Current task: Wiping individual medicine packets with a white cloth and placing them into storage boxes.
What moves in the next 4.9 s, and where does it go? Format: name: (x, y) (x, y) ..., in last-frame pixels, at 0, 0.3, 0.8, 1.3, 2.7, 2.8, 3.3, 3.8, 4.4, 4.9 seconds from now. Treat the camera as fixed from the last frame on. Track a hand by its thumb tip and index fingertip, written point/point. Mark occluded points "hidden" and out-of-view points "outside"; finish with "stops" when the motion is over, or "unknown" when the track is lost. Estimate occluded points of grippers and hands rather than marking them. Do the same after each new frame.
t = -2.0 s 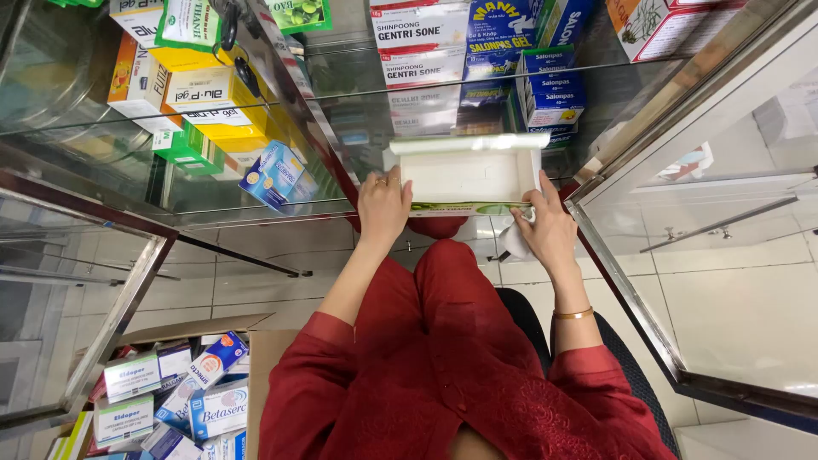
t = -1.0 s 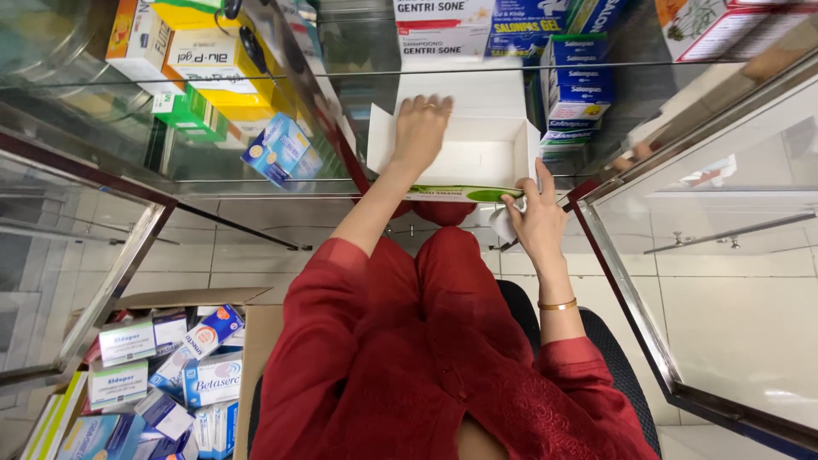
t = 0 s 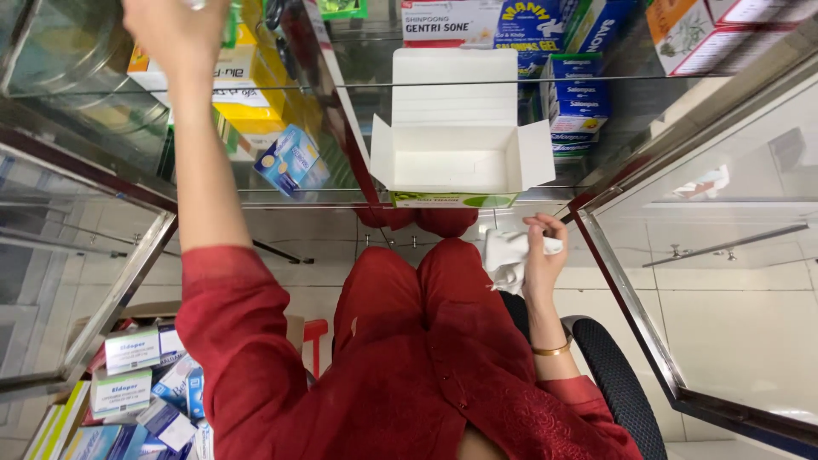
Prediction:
white cloth: (509, 256) (489, 244) (433, 239) (445, 252) (500, 246) (502, 248) (478, 252) (421, 259) (391, 254) (268, 118)
green medicine sachet: (210, 112) (206, 140) (427, 211) (396, 205) (448, 245) (453, 254) (430, 235) (486, 171) (514, 158) (509, 156)
right hand: (534, 225)/(539, 216) (511, 229)/(496, 218) (436, 251)/(429, 206) (462, 240)/(452, 230) (481, 242)/(489, 227) (489, 242)/(500, 226) (475, 238)/(498, 218) (490, 176)/(496, 166) (508, 153)/(528, 132) (504, 147)/(536, 119)

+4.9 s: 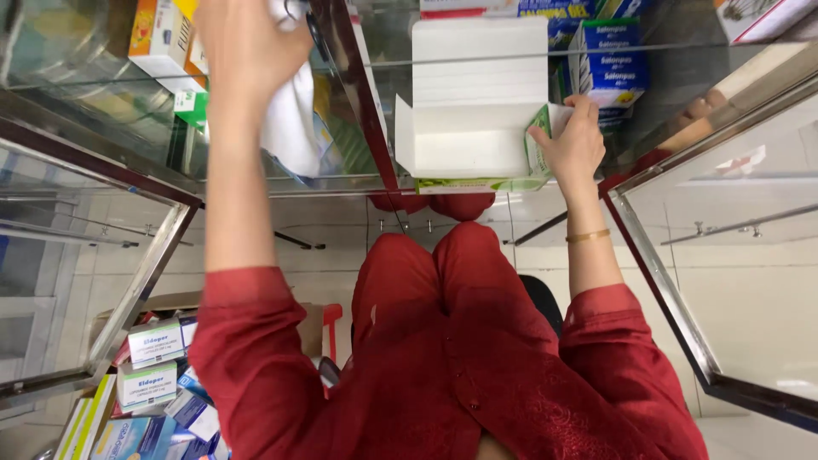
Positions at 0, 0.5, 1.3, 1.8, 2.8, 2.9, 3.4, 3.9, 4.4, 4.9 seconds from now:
white cloth: (291, 112) (351, 201) (422, 305) (424, 257) (409, 227) (419, 235) (477, 256) (433, 249) (432, 251) (413, 248)
green medicine sachet: hidden hidden (401, 210) (422, 207) (437, 237) (441, 239) (481, 222) (447, 214) (461, 230) (532, 137)
right hand: (533, 133)/(569, 102) (529, 162)/(543, 147) (412, 238)/(408, 196) (441, 239)/(424, 211) (453, 247)/(437, 227) (458, 244)/(445, 227) (485, 229)/(494, 179) (459, 228)/(478, 198) (476, 225)/(481, 221) (542, 127)/(551, 122)

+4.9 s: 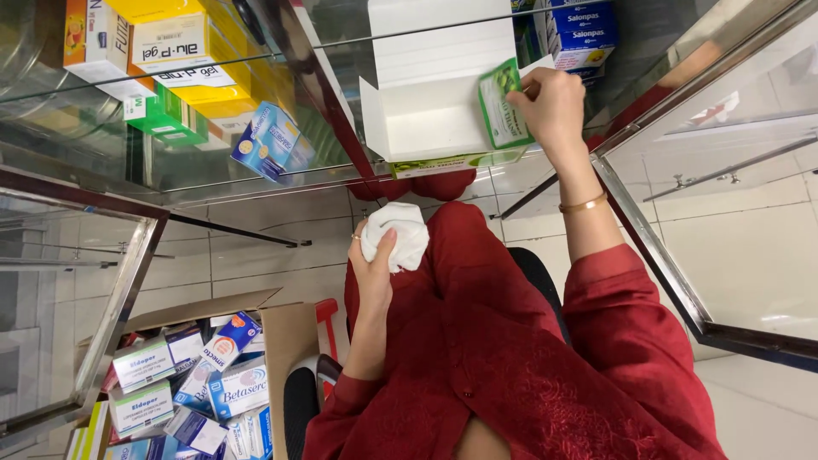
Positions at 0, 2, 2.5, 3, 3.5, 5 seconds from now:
white cloth: (396, 235) (73, 43) (401, 261) (422, 205) (440, 207) (422, 237)
green medicine sachet: hidden hidden (427, 203) (445, 199) (462, 176) (442, 195)
left hand: (390, 231)/(382, 215) outside (374, 223)/(374, 204) (456, 225)/(431, 190) (465, 237)/(465, 201) (440, 223)/(423, 190)
right hand: (512, 93)/(522, 87) (469, 165)/(472, 154) (438, 207)/(412, 173) (458, 204)/(415, 192) (486, 186)/(440, 175) (455, 204)/(456, 152)

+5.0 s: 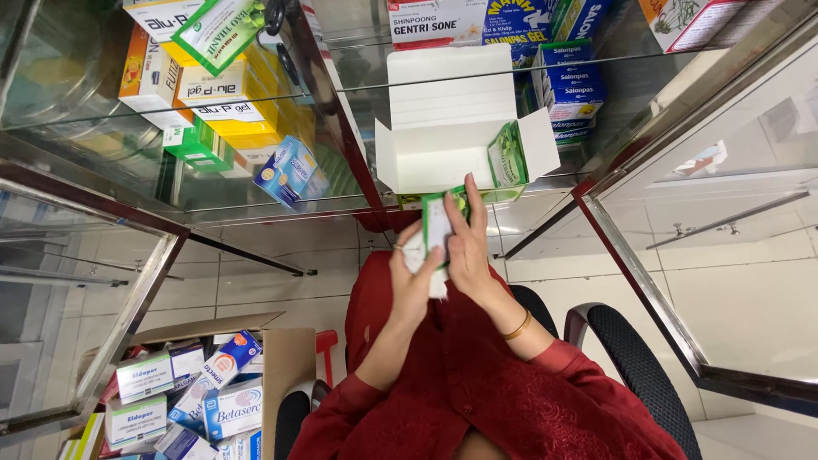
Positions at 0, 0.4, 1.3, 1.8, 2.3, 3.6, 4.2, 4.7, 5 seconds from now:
white cloth: (424, 263) (404, 257) (371, 241) (226, 80) (203, 110) (414, 211) (410, 245) (431, 264) (421, 267)
green medicine sachet: (444, 222) (432, 217) (497, 152) (494, 152) (496, 151) (497, 166) stops
green medicine sachet: (220, 31) (220, 31) (220, 31) (236, 40) (187, 22) (442, 267) (450, 252) (448, 241) (440, 251)
left hand: (442, 250)/(428, 220) (411, 237)/(397, 226) (355, 225)/(350, 218) (229, 42)/(178, 27) (204, 45)/(132, 10) (438, 236)/(407, 196) (398, 230)/(411, 204) (442, 258)/(433, 239) (422, 251)/(425, 243)
right hand: (456, 231)/(459, 185) (450, 230)/(458, 197) (506, 153)/(513, 142) (495, 159)/(513, 127) (484, 160)/(501, 133) (452, 250)/(416, 242) (452, 249)/(447, 234) (463, 234)/(463, 217) (460, 232)/(466, 239)

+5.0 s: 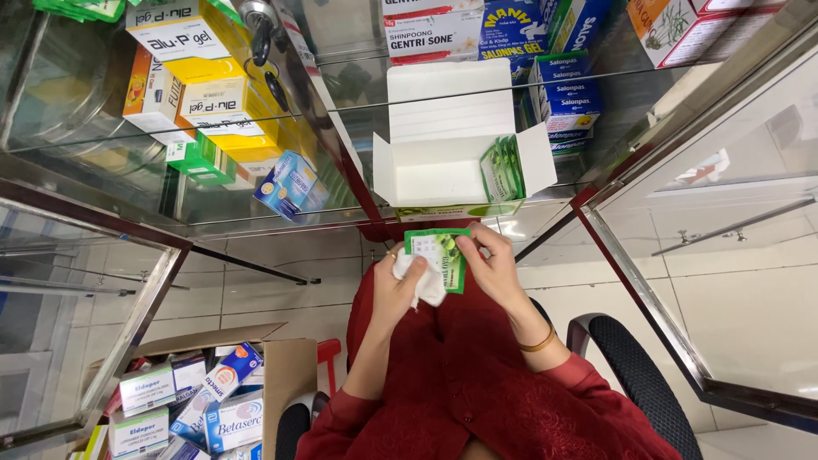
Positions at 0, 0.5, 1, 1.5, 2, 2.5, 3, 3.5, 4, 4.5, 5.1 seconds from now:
white cloth: (422, 273) (441, 285) (425, 280) (387, 264) (336, 251) (241, 83) (238, 111) (239, 183) (408, 310) (424, 273) (408, 245)
green medicine sachet: (438, 258) (454, 247) (440, 231) (511, 141) (490, 166) (477, 169) (484, 176) stops
green medicine sachet: hidden hidden hidden hidden hidden hidden hidden (247, 117) (409, 249) (423, 240) (420, 297)
left hand: (422, 258)/(425, 250) (443, 267)/(442, 255) (418, 256)/(415, 250) (367, 255)/(368, 248) (320, 229)/(323, 234) (225, 57)/(208, 66) (264, 89)/(235, 85) (245, 171)/(226, 132) (417, 296)/(405, 270) (447, 294)/(426, 259) (403, 244)/(396, 217)
right hand: (459, 239)/(465, 246) (476, 221)/(470, 229) (450, 232)/(453, 221) (524, 138)/(530, 135) (499, 165)/(512, 151) (478, 185)/(488, 177) (471, 209)/(475, 203) (443, 238)/(442, 231) (427, 258)/(409, 224) (453, 257)/(410, 247) (428, 298)/(411, 277)

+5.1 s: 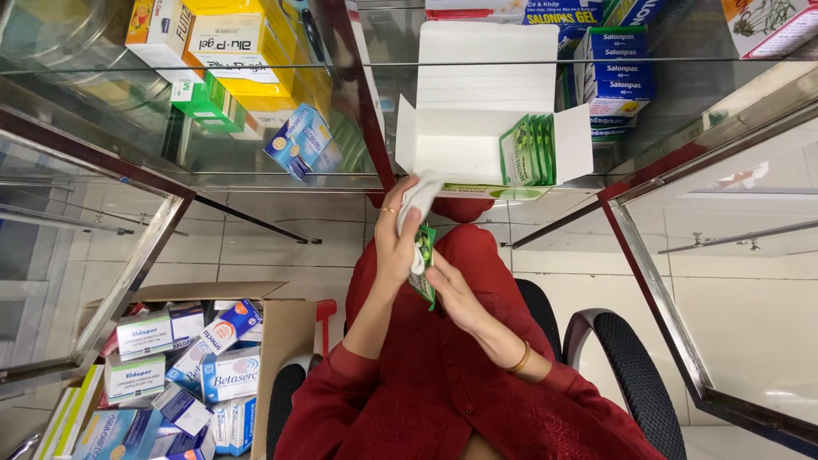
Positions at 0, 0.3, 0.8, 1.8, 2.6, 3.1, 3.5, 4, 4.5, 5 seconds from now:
white cloth: (418, 211) (420, 227) (430, 269) (430, 251) (277, 127) (330, 189) (369, 235) (414, 289) (402, 236) (479, 202)
green medicine sachet: (424, 266) (446, 251) (456, 240) (533, 130) (504, 140) (524, 138) stops
green medicine sachet: hidden hidden hidden hidden hidden hidden hidden (422, 204) (472, 221) (486, 226)
left hand: (414, 209)/(408, 180) (437, 240)/(426, 207) (438, 246)/(431, 224) (427, 239)/(420, 230) (253, 89)/(238, 96) unknown
right hand: (431, 267)/(415, 244) (454, 248)/(441, 241) (470, 224)/(472, 211) (537, 145)/(546, 136) (513, 143)/(523, 108) (507, 158)/(522, 133) (482, 175)/(490, 151) (460, 244)/(447, 186) (499, 213)/(469, 184) (494, 239)/(460, 224)

